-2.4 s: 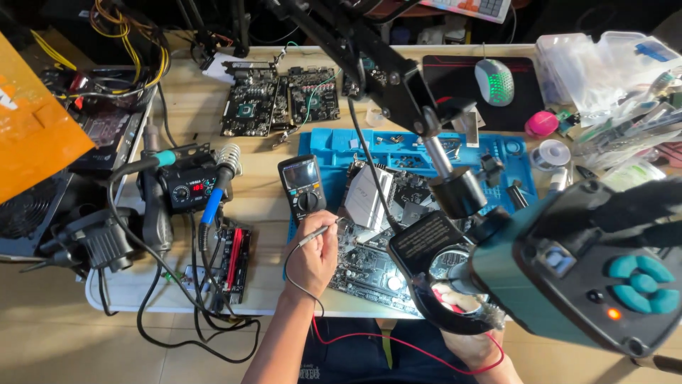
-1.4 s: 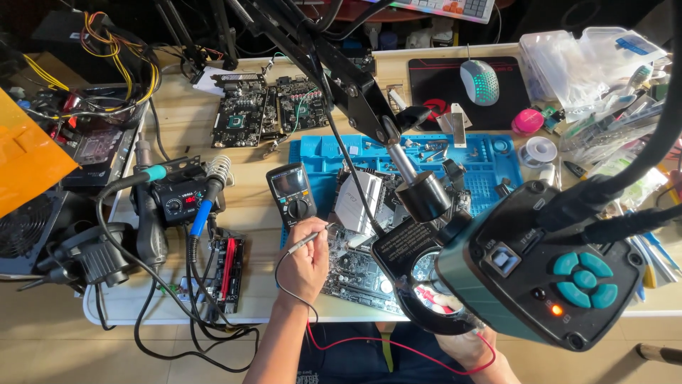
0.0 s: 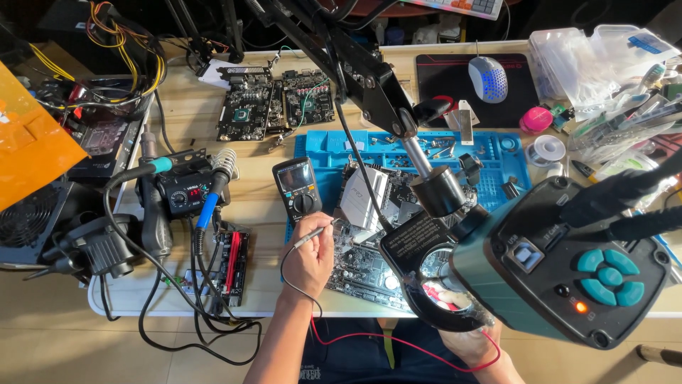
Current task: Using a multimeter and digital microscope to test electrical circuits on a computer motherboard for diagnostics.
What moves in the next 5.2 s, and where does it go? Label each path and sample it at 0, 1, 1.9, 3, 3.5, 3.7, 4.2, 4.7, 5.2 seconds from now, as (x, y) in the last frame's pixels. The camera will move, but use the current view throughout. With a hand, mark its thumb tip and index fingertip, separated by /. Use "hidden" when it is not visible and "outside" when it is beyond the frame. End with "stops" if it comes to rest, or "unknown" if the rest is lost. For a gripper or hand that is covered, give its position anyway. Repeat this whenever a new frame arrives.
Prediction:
multimeter probe with black lead: (312, 234) (311, 233) (311, 229) (311, 232) (312, 233) (313, 233) (314, 231) (313, 255) (383, 309)
multimeter probe with red lead: (452, 305) (462, 306) hidden (462, 308) hidden hidden hidden (465, 313) (468, 319)
left hand: (327, 229)/(327, 223) (328, 226)/(328, 223) (328, 219)/(327, 217) (329, 223)/(328, 221) (329, 227)/(326, 221) (330, 226)/(327, 221) (331, 224)/(328, 218) (336, 241)/(339, 237) (400, 298)/(399, 287)
right hand: (448, 308)/(445, 298) (459, 305)/(446, 299) (458, 295)/(440, 296) (471, 303)/(441, 305) (475, 286)/(471, 312) (481, 273)/(475, 298) (485, 264)/(486, 297) (465, 271)/(473, 289) (453, 296)/(457, 310)

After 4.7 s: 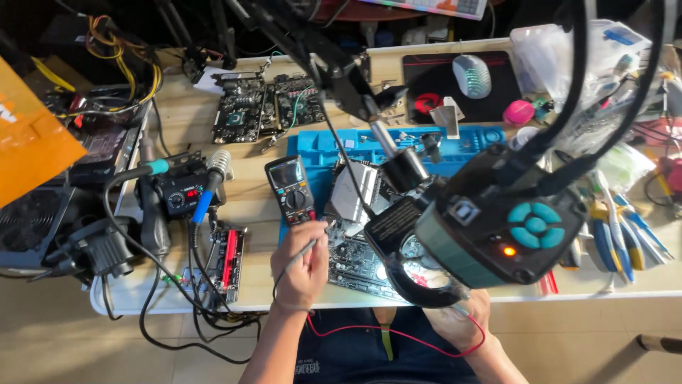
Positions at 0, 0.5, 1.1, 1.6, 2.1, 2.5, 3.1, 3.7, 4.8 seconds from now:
multimeter probe with black lead: (302, 252) (370, 301) (367, 306) (388, 316) (386, 321) hidden hidden outside (360, 284)
multimeter probe with red lead: (453, 305) (456, 310) (458, 309) (457, 312) (455, 313) (460, 311) (477, 316) (482, 341) hidden
motherboard with silver heatsink: (378, 233) (378, 233) (378, 233) (378, 233) (378, 233) (352, 242) (354, 243) (390, 240) (390, 240)
left hand: (323, 237)/(326, 233) (386, 290)/(385, 280) (387, 295)/(386, 288) (403, 296)/(397, 301) (399, 302)/(399, 302) (387, 279)/(384, 285) (406, 286)/(404, 289) (428, 339)/(419, 335) (383, 278)/(377, 280)
right hand: (452, 264)/(460, 281) (441, 288)/(445, 302) (435, 289)/(438, 290) (440, 292)/(438, 293) (437, 290)/(435, 297) (441, 286)/(439, 291) (455, 292)/(450, 285) (476, 333)/(464, 327) unknown

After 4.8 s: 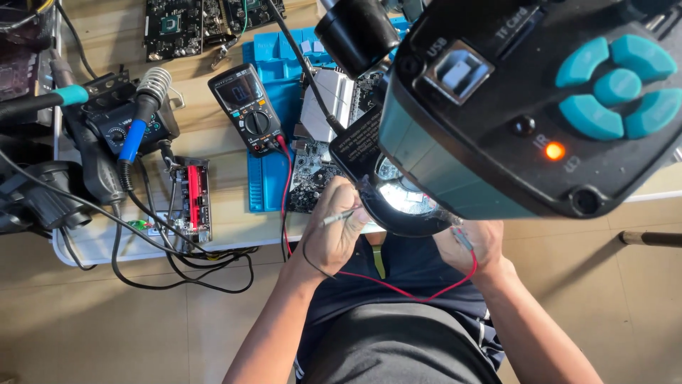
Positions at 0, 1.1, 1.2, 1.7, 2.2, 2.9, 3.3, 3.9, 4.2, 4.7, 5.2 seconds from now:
multimeter probe with black lead: (340, 217) (352, 222) (353, 221) (351, 220) (350, 220) (356, 219) (356, 218) (356, 217) (355, 218) stops
left hand: (365, 208)/(360, 209) (379, 208)/(364, 217) (379, 208)/(364, 217) (377, 207)/(364, 214) (371, 203)/(361, 212) (379, 208)/(364, 211) (379, 208)/(361, 215) (380, 208)/(363, 214) (379, 207)/(362, 216) stops

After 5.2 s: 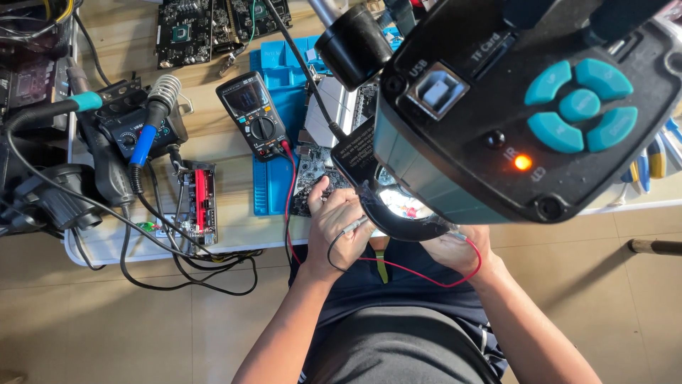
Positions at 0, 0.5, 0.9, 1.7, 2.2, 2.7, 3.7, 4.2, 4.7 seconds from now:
multimeter probe with black lead: (356, 224) (356, 224) (353, 220) (350, 210) (349, 210) (352, 210) (355, 209) (355, 212) (352, 224)
left hand: (383, 209)/(367, 221) (383, 210)/(367, 222) (382, 208)/(366, 216) (375, 204)/(366, 206) (375, 204)/(365, 209) (376, 205)/(366, 211) (379, 205)/(369, 212) (380, 205)/(369, 212) (377, 213)/(368, 225)

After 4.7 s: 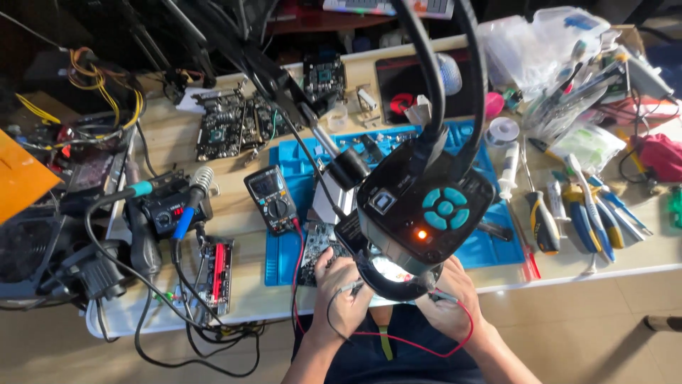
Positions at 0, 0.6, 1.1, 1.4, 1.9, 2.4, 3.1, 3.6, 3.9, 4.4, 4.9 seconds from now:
multimeter probe with black lead: (351, 286) (358, 292) (360, 296) (360, 296) (360, 296) (360, 296) (358, 294) (357, 285) stops
multimeter probe with red lead: (442, 295) (440, 277) (439, 280) (443, 280) (449, 279) (447, 278) (445, 279) (440, 280) stops
right hand: (417, 277)/(422, 288) (412, 271)/(410, 262) (408, 274)/(410, 274) (414, 274)/(412, 275) (419, 273)/(418, 274) (419, 272)/(419, 276) (419, 272)/(418, 277) stops

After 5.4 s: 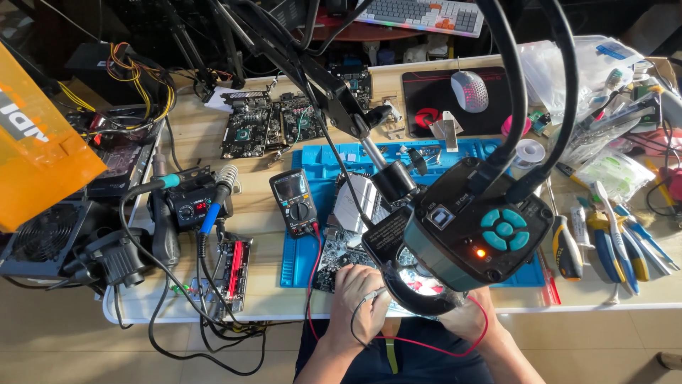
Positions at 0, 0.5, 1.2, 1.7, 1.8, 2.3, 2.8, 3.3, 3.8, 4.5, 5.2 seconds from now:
multimeter probe with black lead: (375, 293) (374, 295) (376, 293) (376, 292) (375, 292) (377, 292) (373, 277) (373, 272) (374, 259) stops
multimeter probe with red lead: (458, 294) (458, 295) (462, 297) (462, 297) (462, 296) (464, 296) (460, 291) (459, 294) (461, 296) (459, 305) (459, 309)
left hand: (379, 290)/(379, 295) (386, 286)/(380, 292) (390, 285)/(384, 292) (391, 287)/(385, 290) (390, 286)/(385, 290) (391, 286)/(386, 290) (383, 280)/(375, 287) (384, 280)/(379, 282) (386, 276)/(380, 286) (389, 271)/(379, 286) (387, 278)/(378, 286)

